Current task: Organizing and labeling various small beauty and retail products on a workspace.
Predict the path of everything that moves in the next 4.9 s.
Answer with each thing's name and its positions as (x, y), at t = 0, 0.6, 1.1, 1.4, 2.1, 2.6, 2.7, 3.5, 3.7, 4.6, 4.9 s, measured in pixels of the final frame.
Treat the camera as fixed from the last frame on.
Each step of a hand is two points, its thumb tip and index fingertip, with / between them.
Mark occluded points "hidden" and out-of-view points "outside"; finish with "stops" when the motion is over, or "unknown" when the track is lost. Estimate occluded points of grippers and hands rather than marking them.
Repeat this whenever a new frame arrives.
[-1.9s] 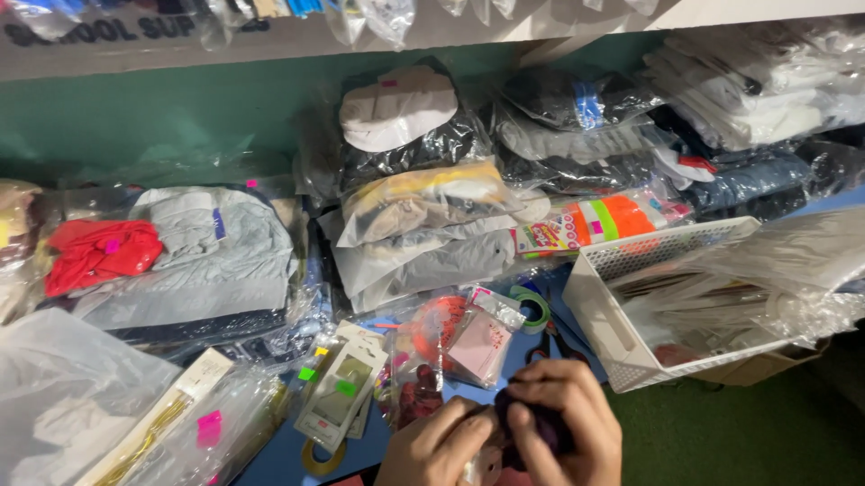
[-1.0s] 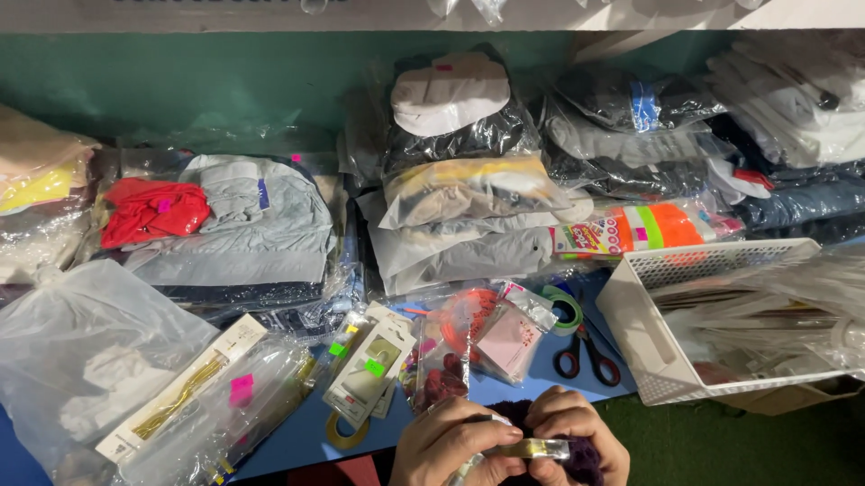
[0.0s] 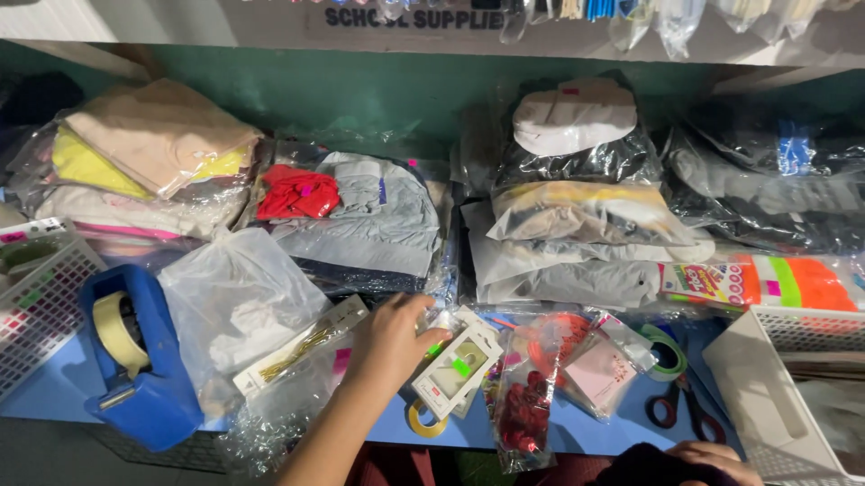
dark purple cloth: (655, 468) (550, 435) (552, 479) (606, 478) (649, 457) (635, 463) (631, 464) (602, 476) (604, 480) outside outside
small gold candle packet with green sticker: (435, 335) (462, 330) (462, 330) (462, 330) (462, 330) hidden hidden hidden hidden hidden hidden
gold number candle packet: hidden hidden (560, 411) (607, 406) (513, 373) (438, 325) stops
small white-rimmed tape roll: hidden hidden (547, 340) (596, 359) (479, 317) (436, 301) (438, 301) (515, 396) (547, 404) (518, 404) (522, 387)
left hand: (445, 330)/(430, 306) (521, 359)/(581, 350) (529, 351)/(549, 311) (627, 437)/(603, 326) (498, 389)/(537, 338) (442, 341)/(442, 275) (453, 340)/(442, 277) (524, 386)/(522, 317) (536, 397)/(532, 325) (523, 410)/(539, 397) (511, 378)/(513, 367)
right hand: outside/(683, 457) (550, 443)/(571, 425) (525, 460)/(564, 451) (562, 452)/(592, 443) (640, 435)/(659, 428) (626, 444)/(641, 444) (615, 445)/(630, 444) (587, 465)/(600, 462) (587, 469)/(598, 464) (616, 474)/(628, 464) outside/(670, 473)

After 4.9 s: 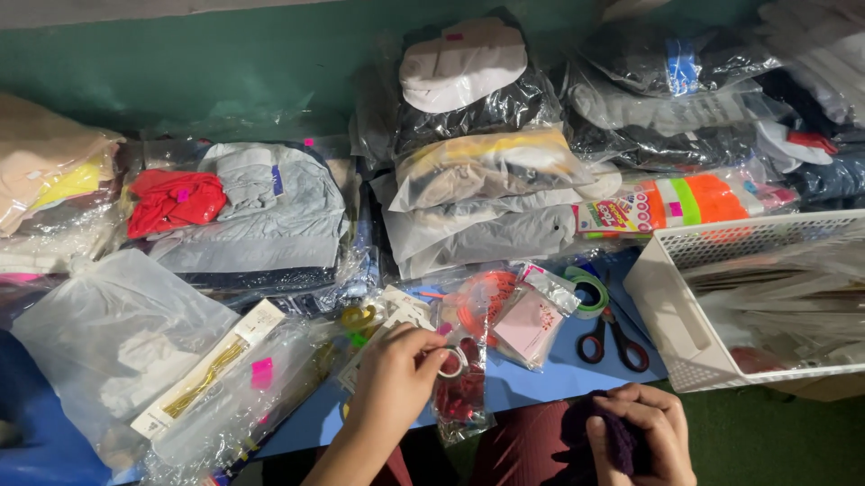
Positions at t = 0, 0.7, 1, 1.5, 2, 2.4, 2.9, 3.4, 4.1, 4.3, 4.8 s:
dark purple cloth: (605, 435) (752, 421) (750, 427) (758, 415) (762, 411) (768, 412) (763, 418) (772, 432) (727, 441) (720, 440) (702, 449)
white tape roll: hidden hidden hidden hidden hidden hidden hidden (812, 366) (649, 394) (645, 382) (590, 378)
bunch of flat plastic-wrapped packets: (784, 297) (784, 297) outside (862, 194) (841, 174) (820, 192) (796, 195) outside stops
left hand: (441, 355)/(442, 342) (757, 384)/(798, 384) (801, 373)/(833, 374) (842, 302)/outside (771, 316)/(785, 315) (709, 327)/(720, 324) (694, 324)/(699, 319) (780, 345)/(809, 347) (612, 384)/(646, 380) (630, 390)/(630, 381) (574, 363)/(589, 357)
right hand: (590, 426)/(601, 410) (706, 406)/(768, 369) (688, 402)/(752, 379) (687, 397)/(751, 374) (692, 396)/(748, 373) (694, 395)/(750, 371) (693, 395)/(742, 366) (711, 390)/(815, 356) (716, 399)/(821, 375) (706, 395)/(800, 370) (695, 419)/(770, 394)

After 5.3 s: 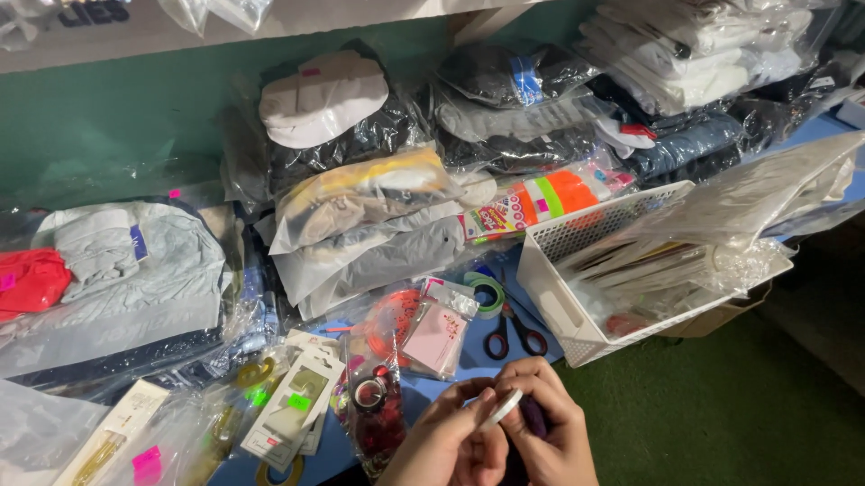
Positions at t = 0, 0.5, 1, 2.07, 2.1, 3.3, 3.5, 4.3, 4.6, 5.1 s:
dark purple cloth: (531, 421) (498, 445) (502, 420) (496, 311) (496, 306) (511, 322) stops
white tape roll: (501, 408) (483, 389) hidden outside outside outside outside outside outside outside
small yellowish tape roll: (280, 471) (280, 471) (280, 471) (280, 471) (280, 471) outside outside outside outside outside
left hand: (487, 396)/(506, 396) (479, 415)/(469, 411) (443, 440)/(461, 413) outside/(183, 456) outside/(182, 461) outside/(273, 462) outside/(287, 455) outside outside outside
right hand: (496, 410)/(493, 398) (492, 403)/(478, 398) (425, 419)/(432, 423) (462, 346)/(466, 313) (454, 355)/(456, 328) outside outside outside outside outside

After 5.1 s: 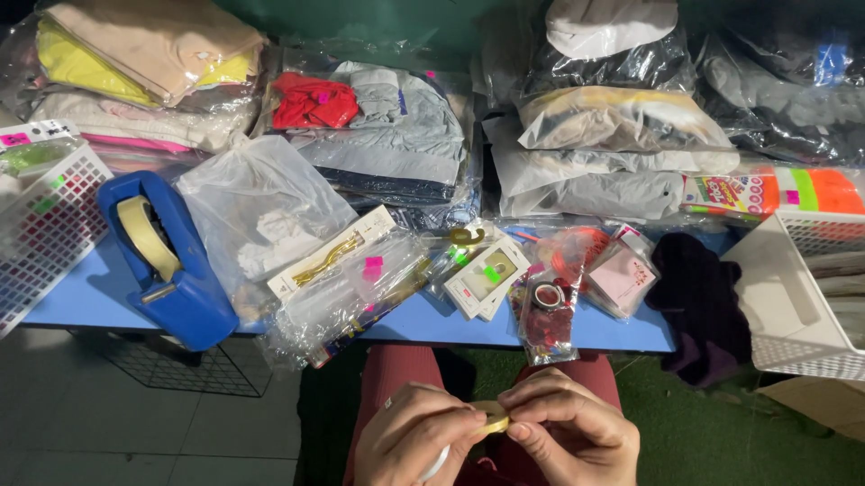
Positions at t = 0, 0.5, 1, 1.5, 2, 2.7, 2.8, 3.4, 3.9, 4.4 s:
white tape roll: (435, 462) (418, 382) (371, 372) (399, 340) (423, 312) stops
small yellowish tape roll: (488, 417) (480, 381) (421, 359) (486, 337) (481, 348) (429, 387) (415, 387) (196, 388) (225, 354) (225, 364)
left hand: (485, 427)/(481, 420) (478, 380)/(465, 373) (420, 366)/(407, 355) (474, 342)/(441, 303) (470, 381)/(438, 340) (407, 402)/(384, 390) (394, 403)/(368, 392) (201, 406)/(177, 403) (231, 361)/(218, 364) (234, 373)/(219, 373)
right hand: (508, 432)/(516, 424) (495, 382)/(503, 375) (447, 374)/(458, 365) (507, 355)/(524, 345) (499, 367)/(508, 369) (464, 409)/(469, 392) (453, 411)/(457, 389) (181, 260)/(222, 267) (169, 240)/(190, 250) (207, 299)/(207, 313)

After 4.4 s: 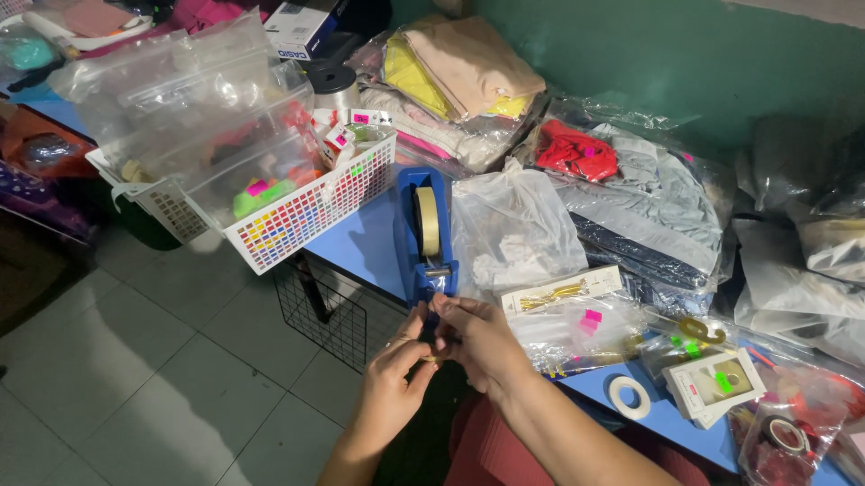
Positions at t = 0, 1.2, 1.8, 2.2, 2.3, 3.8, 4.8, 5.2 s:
small yellowish tape roll: (432, 358) (521, 406) (619, 400) (675, 410) (675, 409) (681, 415) (681, 416) hidden
left hand: (434, 367)/(427, 363) (523, 397)/(519, 370) (616, 389)/(627, 373) (668, 398)/(676, 368) (666, 396)/(682, 369) (684, 391)/(692, 389) (687, 389)/(693, 388) (686, 368)/(684, 357)
right hand: (440, 299)/(433, 310) (547, 400)/(551, 377) (718, 393)/(705, 405) (747, 415)/(736, 431) (743, 418)/(732, 434) (697, 438)/(708, 433) (699, 434)/(711, 430) (803, 397)/(790, 388)

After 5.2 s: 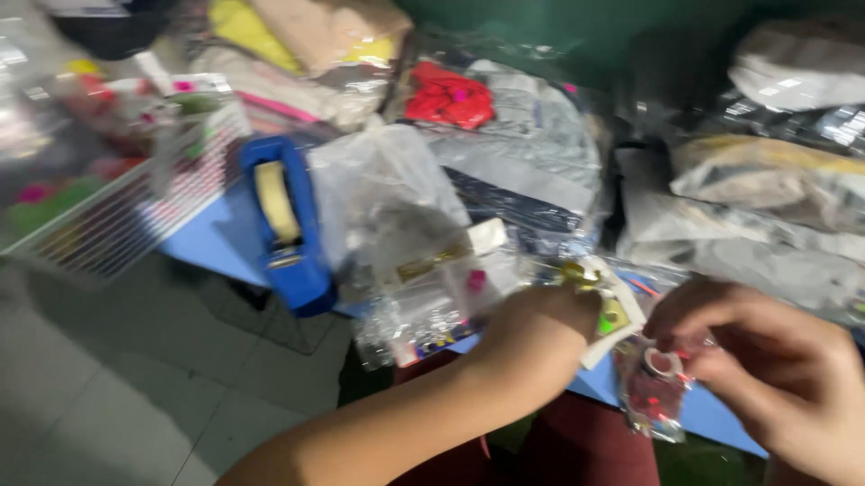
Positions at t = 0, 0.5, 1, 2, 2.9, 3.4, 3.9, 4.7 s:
small yellowish tape roll: hidden hidden hidden (568, 356) (576, 360) (581, 375) (601, 383) (619, 383)
left hand: (581, 332)/(581, 319) (646, 215)/(646, 214) (487, 151)/(487, 149) (578, 331)/(599, 311) (586, 337)/(612, 315) (601, 351)/(622, 347) (611, 358)/(627, 347) (633, 363)/(651, 353)
right hand: (683, 361)/(671, 350) (309, 463)/(273, 432) (272, 354)/(239, 309) (607, 388)/(637, 395) (604, 388)/(635, 393) (610, 407)/(632, 401) (610, 387)/(610, 381) (613, 392)/(624, 356)

